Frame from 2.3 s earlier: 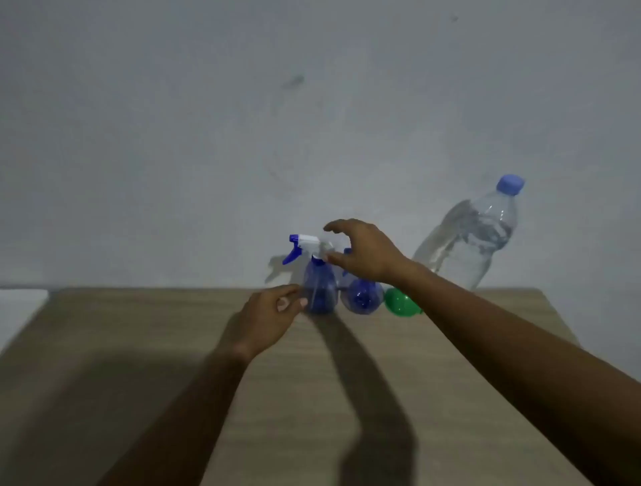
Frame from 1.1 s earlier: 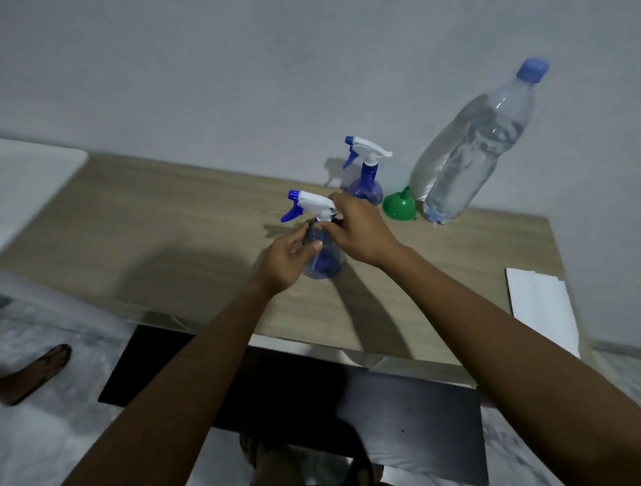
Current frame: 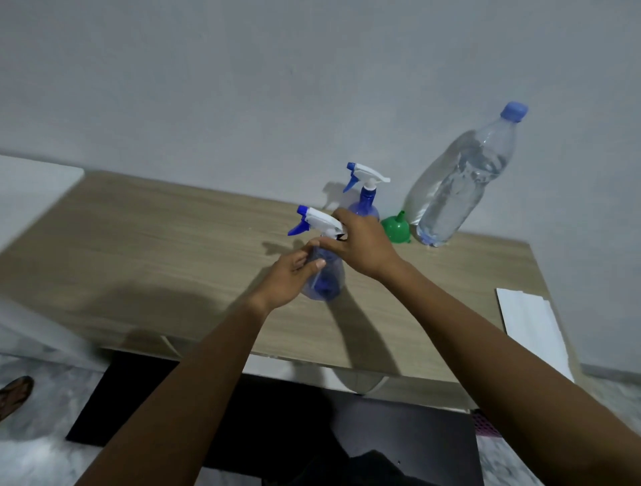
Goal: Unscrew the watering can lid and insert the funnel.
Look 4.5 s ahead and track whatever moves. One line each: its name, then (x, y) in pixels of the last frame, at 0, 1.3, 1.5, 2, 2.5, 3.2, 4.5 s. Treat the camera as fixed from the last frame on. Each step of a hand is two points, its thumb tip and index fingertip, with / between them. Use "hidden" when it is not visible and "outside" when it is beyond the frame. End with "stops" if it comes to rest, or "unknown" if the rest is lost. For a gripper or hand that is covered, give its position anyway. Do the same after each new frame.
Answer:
white and blue trigger spray head with tube: (319, 221) (323, 222) (322, 221) (321, 219) (317, 211) (329, 234) (326, 240)
right hand: (315, 240)/(335, 231) (334, 247)/(327, 235) (317, 245)/(333, 237) (329, 245)/(324, 226) (330, 237)/(328, 221) (335, 244)/(339, 236) (398, 224)/(402, 225)

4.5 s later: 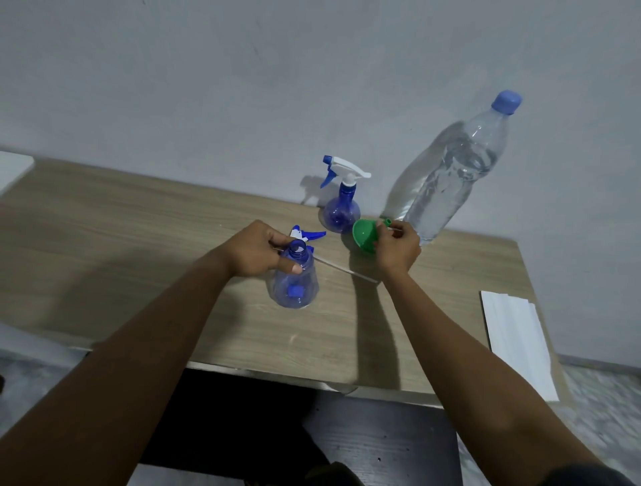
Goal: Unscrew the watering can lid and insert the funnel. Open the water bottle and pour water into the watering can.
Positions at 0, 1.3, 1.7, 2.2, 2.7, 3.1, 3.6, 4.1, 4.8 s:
green plastic funnel: (368, 235) (301, 218) (290, 233) (300, 233) (296, 230) stops
large clear plastic water bottle: (454, 176) (454, 176) (454, 176) (454, 176) (454, 176) (454, 176) (444, 185) (449, 215) (414, 265)
light blue bottle cap: (507, 102) (507, 102) (507, 102) (507, 102) (507, 102) (507, 102) (506, 103) (521, 146) (501, 187)
left hand: (297, 273)/(303, 252) (295, 273)/(300, 251) (297, 274)/(300, 253) (301, 270)/(304, 252) (303, 267)/(303, 252) (343, 296)/(322, 310) (459, 186)/(440, 157) (515, 205)/(490, 163) (457, 260)/(458, 201)
right hand: (379, 223)/(384, 224) (300, 250)/(297, 237) (303, 257)/(299, 239) (311, 259)/(308, 244) (326, 263)/(319, 250) (396, 235)/(398, 225) (490, 108)/(508, 94) (502, 159)/(516, 158) (468, 203)/(506, 199)

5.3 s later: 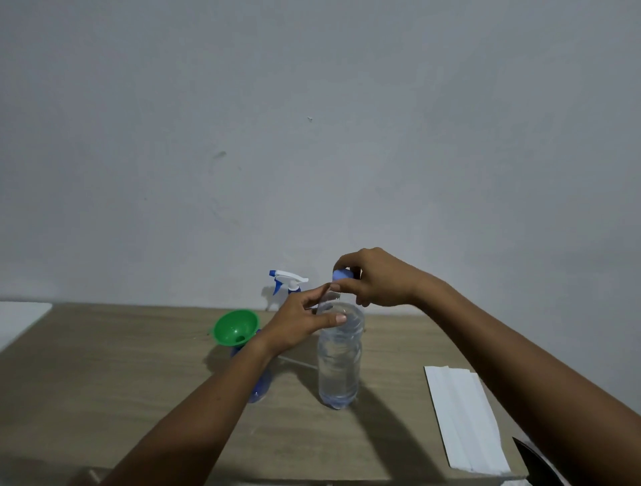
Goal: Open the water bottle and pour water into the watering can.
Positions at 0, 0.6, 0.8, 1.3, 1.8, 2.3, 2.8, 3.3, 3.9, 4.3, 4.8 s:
translucent blue conical spray bottle: (256, 381) (256, 381) (256, 381) (256, 381) (256, 381) (256, 381) (256, 381) (256, 381) (248, 376) (244, 382) (241, 383)
large clear plastic water bottle: (340, 348) (341, 348) (340, 347) (339, 346) (339, 344) (338, 339) (338, 337) (339, 337) (304, 352) (307, 348) (305, 354)
light blue bottle cap: (343, 276) (342, 275) (342, 275) (345, 276) (348, 259) (377, 406) (362, 412) stops
left hand: (344, 318)/(342, 288) (345, 319)/(342, 285) (344, 319)/(342, 287) (345, 320)/(339, 290) (350, 318)/(343, 287) (345, 315)/(335, 284) (345, 317)/(332, 286) (270, 398)/(264, 389) (252, 368)/(245, 343) (244, 372)/(246, 354) (240, 374)/(242, 354)
right hand: (332, 281)/(339, 282) (335, 277)/(335, 275) (334, 283)/(333, 274) (343, 281)/(330, 277) (343, 267)/(339, 258) (370, 407)/(377, 404) (356, 406)/(373, 376) (317, 345)/(350, 303) (261, 356)/(304, 312) (265, 350)/(302, 312) (260, 348)/(278, 305)

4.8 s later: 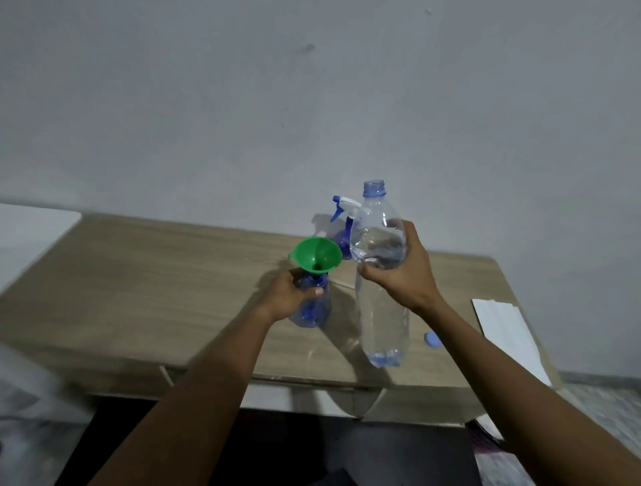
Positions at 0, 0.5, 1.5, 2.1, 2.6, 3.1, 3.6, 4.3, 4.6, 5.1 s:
large clear plastic water bottle: (381, 280) (405, 316) (421, 318) (426, 319) (428, 320) (430, 320) (432, 319) (399, 296) (400, 264) (411, 258)
right hand: (362, 269)/(383, 228) (380, 304)/(372, 262) (384, 309)/(360, 268) (386, 308)/(362, 271) (387, 308)/(369, 278) (390, 309)/(371, 281) (391, 308)/(369, 277) (380, 284)/(382, 244) (386, 258)/(415, 222) (394, 252)/(439, 221)

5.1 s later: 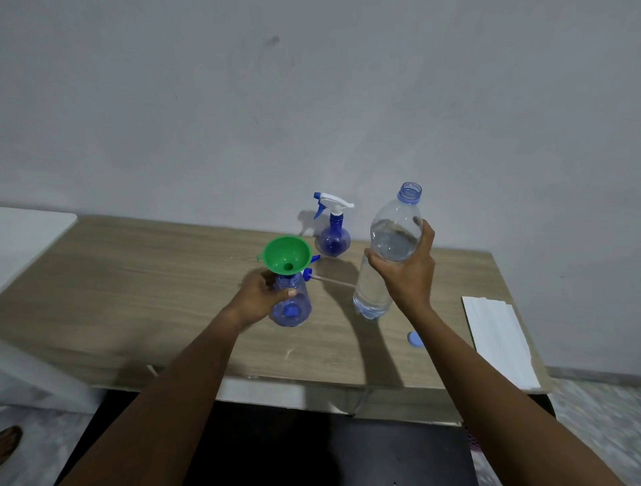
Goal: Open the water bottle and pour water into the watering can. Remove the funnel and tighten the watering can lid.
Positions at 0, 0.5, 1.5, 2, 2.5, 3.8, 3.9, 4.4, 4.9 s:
translucent blue conical spray bottle: (290, 302) (289, 311) (284, 319) (273, 306) (261, 297) stops
white and blue trigger spray head with tube: (309, 269) (309, 269) (309, 269) (309, 269) (309, 269) (300, 267) (300, 267) (275, 204) (283, 171)
green plastic funnel: (286, 256) (286, 256) (287, 271) (306, 235) (311, 300) (311, 306) stops
left hand: (296, 294)/(294, 277) (291, 302)/(294, 286) (289, 313)/(290, 289) (275, 302)/(277, 278) (262, 292)/(262, 268) stops
right hand: (365, 251)/(413, 218) (331, 285)/(342, 279) (285, 299)/(299, 260) (306, 262)/(315, 234) (304, 315)/(317, 288) (295, 279)/(304, 271) (297, 280)/(305, 274) (275, 221)/(274, 218) (271, 200)/(273, 187)

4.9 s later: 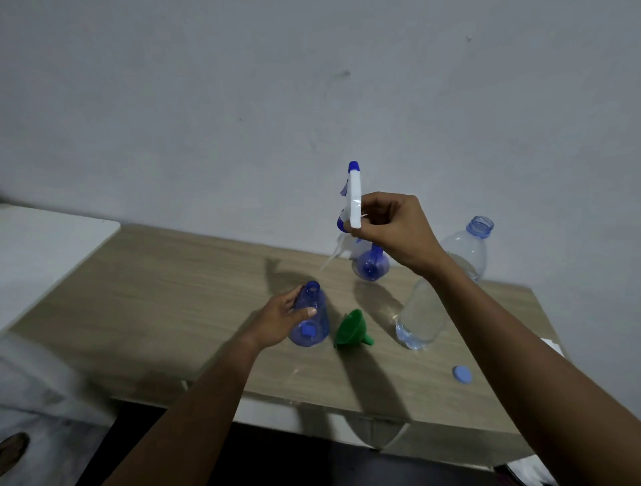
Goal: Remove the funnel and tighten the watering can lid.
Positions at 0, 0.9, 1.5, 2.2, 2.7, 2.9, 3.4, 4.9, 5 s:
white and blue trigger spray head with tube: (352, 197) (322, 249) (310, 266) (316, 270) (314, 270) (314, 269) (312, 266) (317, 271) (317, 271)
right hand: (347, 226)/(347, 213) (325, 271)/(319, 259) (315, 292)/(312, 275) (313, 294)/(313, 278) stops

